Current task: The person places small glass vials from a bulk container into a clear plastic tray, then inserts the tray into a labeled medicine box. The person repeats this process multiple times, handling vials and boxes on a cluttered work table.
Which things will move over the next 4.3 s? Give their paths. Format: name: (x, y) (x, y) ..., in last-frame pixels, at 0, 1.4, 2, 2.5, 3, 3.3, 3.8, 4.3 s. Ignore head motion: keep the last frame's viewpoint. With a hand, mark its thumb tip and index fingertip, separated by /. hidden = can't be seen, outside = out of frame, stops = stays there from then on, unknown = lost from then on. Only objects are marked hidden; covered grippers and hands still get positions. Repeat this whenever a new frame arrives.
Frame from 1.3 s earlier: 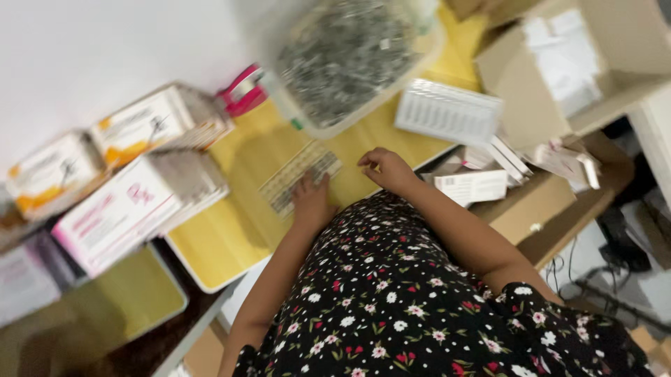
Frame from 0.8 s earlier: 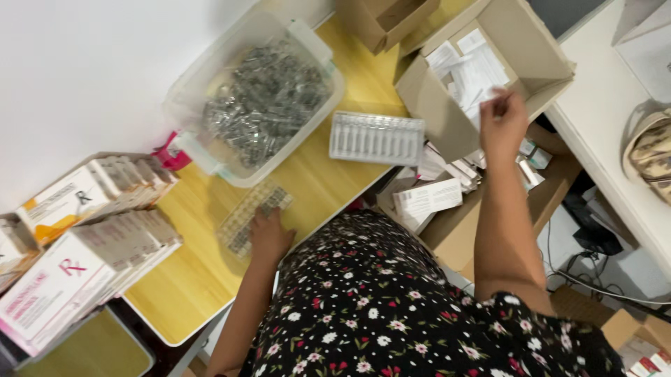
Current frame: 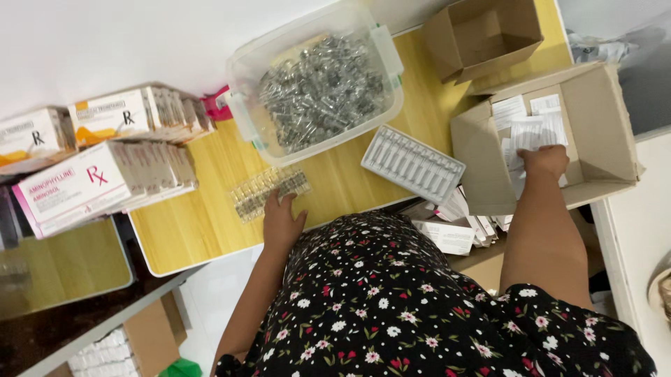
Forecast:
folded white paper leaflet: (533, 141) (256, 213) (269, 203) (265, 196) (276, 190) stops
left hand: (305, 213)/(294, 196) (248, 225)/(255, 207) (255, 210)/(251, 217) (251, 201)/(239, 194) (309, 204)/(308, 199) (337, 206)/(336, 202) (342, 219)/(344, 215) (335, 217)/(336, 212)
right hand: (518, 148)/(542, 149) (270, 210)/(261, 208) (284, 186)/(285, 174) (290, 185)/(288, 176) (361, 193)/(362, 190) (422, 210)/(425, 209) (468, 220)/(485, 221) (492, 244)/(498, 255)

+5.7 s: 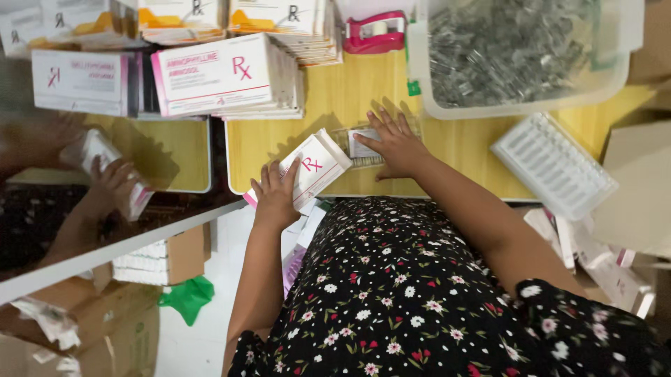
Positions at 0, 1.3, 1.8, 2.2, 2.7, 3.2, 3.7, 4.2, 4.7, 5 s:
clear plastic tray filled with vials: (380, 143) (432, 169) (419, 151) (429, 159) (427, 156) (427, 168) (432, 168) (422, 162) stops
folded white paper leaflet: (369, 142) (427, 163) (415, 145) (418, 154) (417, 150) (413, 163) (416, 164) (407, 158) stops
pink and white Aminophylline box: (300, 174) (333, 153) (332, 154) (334, 155) (333, 155) (337, 155) (338, 156) stops
left hand: (293, 213)/(297, 158) (357, 183)/(376, 134) (353, 183)/(374, 129) (353, 184)/(375, 140) (353, 183)/(375, 144) (359, 181)/(377, 135) (361, 183)/(379, 132) (362, 182)/(384, 138) stops
right hand: (380, 180)/(359, 136) (413, 189)/(421, 150) (408, 171)/(406, 137) (415, 181)/(405, 145) (413, 180)/(407, 141) (412, 190)/(400, 156) (416, 189)/(403, 156) (407, 191)/(391, 153) (393, 187)/(393, 155) (392, 193)/(390, 164)

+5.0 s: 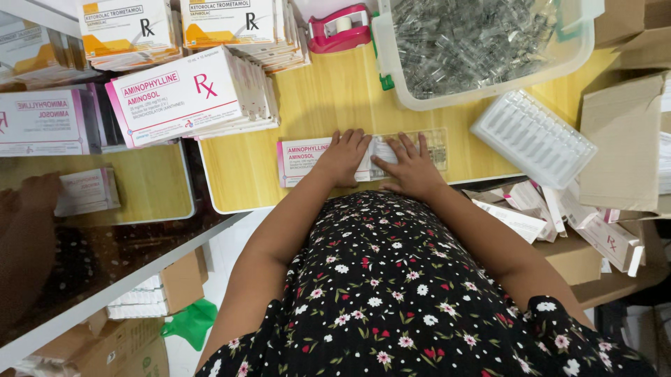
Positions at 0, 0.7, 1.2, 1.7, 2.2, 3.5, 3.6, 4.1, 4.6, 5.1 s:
clear plastic tray filled with vials: (406, 153) (408, 152) (387, 157) hidden hidden hidden hidden hidden hidden hidden
pink and white Aminophylline box: (325, 161) (326, 161) (335, 164) (353, 134) (353, 138) (353, 151) (353, 150) (355, 151) (353, 153) (351, 157)
left hand: (353, 182)/(368, 136) (356, 184)/(374, 144) (369, 185)/(381, 144) (383, 157)/(359, 123) (374, 157)/(345, 129) (345, 155)/(331, 143) (345, 154)/(330, 140) (381, 172)/(345, 138) (378, 168)/(353, 145) (372, 168)/(344, 148)
right hand: (380, 188)/(374, 159) (388, 180)/(391, 154) (404, 149)/(408, 141) (375, 139)/(375, 124) (360, 158)/(360, 144) (375, 149)/(374, 139) (375, 150)/(375, 140) (386, 159)/(374, 147) (377, 166)/(367, 151) (363, 166)/(354, 150)

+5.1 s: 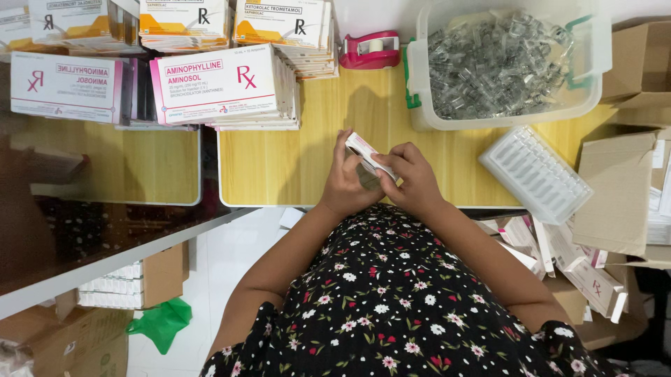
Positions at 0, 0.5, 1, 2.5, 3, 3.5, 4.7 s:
pink and white Aminophylline box: (370, 162) (372, 161) (367, 157) (375, 161) (377, 144) (251, 81) (191, 81)
left hand: (387, 177)/(367, 152) (391, 179)/(364, 157) (391, 178)/(369, 150) (393, 185)/(369, 150) (376, 173)/(345, 129) (209, 139)/(206, 125) (375, 160)/(373, 161)
right hand: (380, 173)/(374, 156) (383, 172)/(379, 158) (367, 160)/(373, 158) (371, 153)/(373, 141) (391, 148)/(394, 134) (319, 80)/(329, 61) (502, 198)/(510, 188)

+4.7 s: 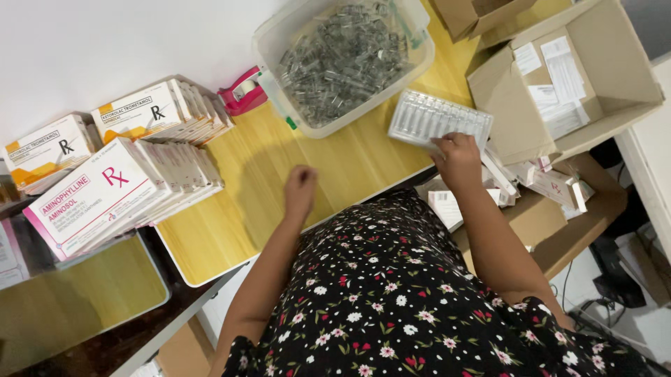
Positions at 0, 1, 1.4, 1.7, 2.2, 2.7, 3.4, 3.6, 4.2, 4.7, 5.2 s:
clear slotted plastic tray: (440, 118) (467, 102) (461, 103) (470, 96) (382, 154) (317, 171) (311, 173) (303, 176) (290, 182) (300, 181) (300, 181)
small glass vial: hidden hidden hidden hidden hidden hidden (364, 64) (290, 179) (269, 205) (281, 198) (284, 197)
left hand: (314, 173)/(313, 175) (430, 151)/(448, 123) (425, 152)/(441, 123) (425, 152)/(435, 126) (337, 170)/(349, 165) (289, 190)/(286, 184) (279, 182)/(270, 181) (272, 183)/(257, 181) (281, 201)/(263, 192) (289, 201)/(271, 190) (289, 199)/(275, 192)
right hand: (434, 154)/(435, 143) (463, 117)/(461, 118) (463, 113)/(460, 116) (477, 118)/(476, 117) (405, 169)/(400, 165) (368, 49)/(369, 27) (355, 46)/(356, 48) (303, 157)/(302, 153) (296, 159)/(287, 140) (405, 70)/(402, 55) (410, 66)/(412, 52)

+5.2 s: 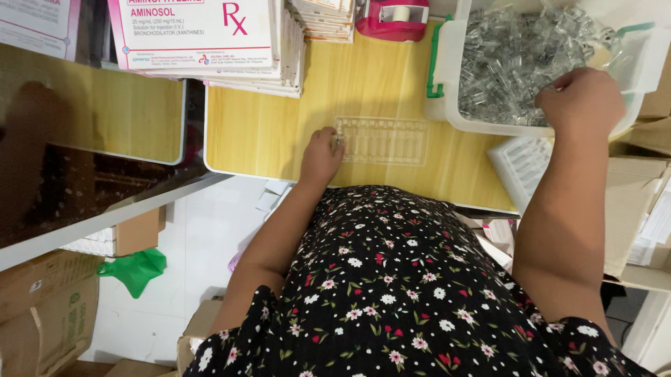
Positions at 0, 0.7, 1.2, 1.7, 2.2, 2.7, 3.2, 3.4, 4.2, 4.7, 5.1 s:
clear slotted plastic tray: (382, 141) (382, 141) (382, 141) (381, 140) (373, 120) stops
small glass vial: (541, 95) (389, 128) (346, 137) (349, 140) hidden hidden hidden hidden hidden hidden hidden
small glass vial: hidden hidden hidden hidden hidden hidden (611, 70) (520, 90) (348, 130) (349, 120) (350, 117)
left hand: (343, 146)/(334, 131) (379, 143)/(371, 117) (344, 124)/(345, 114) (347, 128)/(343, 120) (351, 160)/(345, 125) (355, 153)/(349, 115) (362, 144)/(352, 111) (374, 137)/(366, 112) (355, 139)/(349, 128) (353, 125)/(345, 113) (353, 124)/(353, 111)
right hand: (547, 100)/(558, 89) (406, 141)/(404, 127) (383, 148)/(382, 133) (387, 168)/(384, 150) (386, 163)/(378, 138) (640, 82)/(650, 54) (637, 67)/(641, 60) (563, 64)/(573, 56) (361, 116)/(362, 105) (387, 132)/(387, 115) (578, 88)/(583, 74)

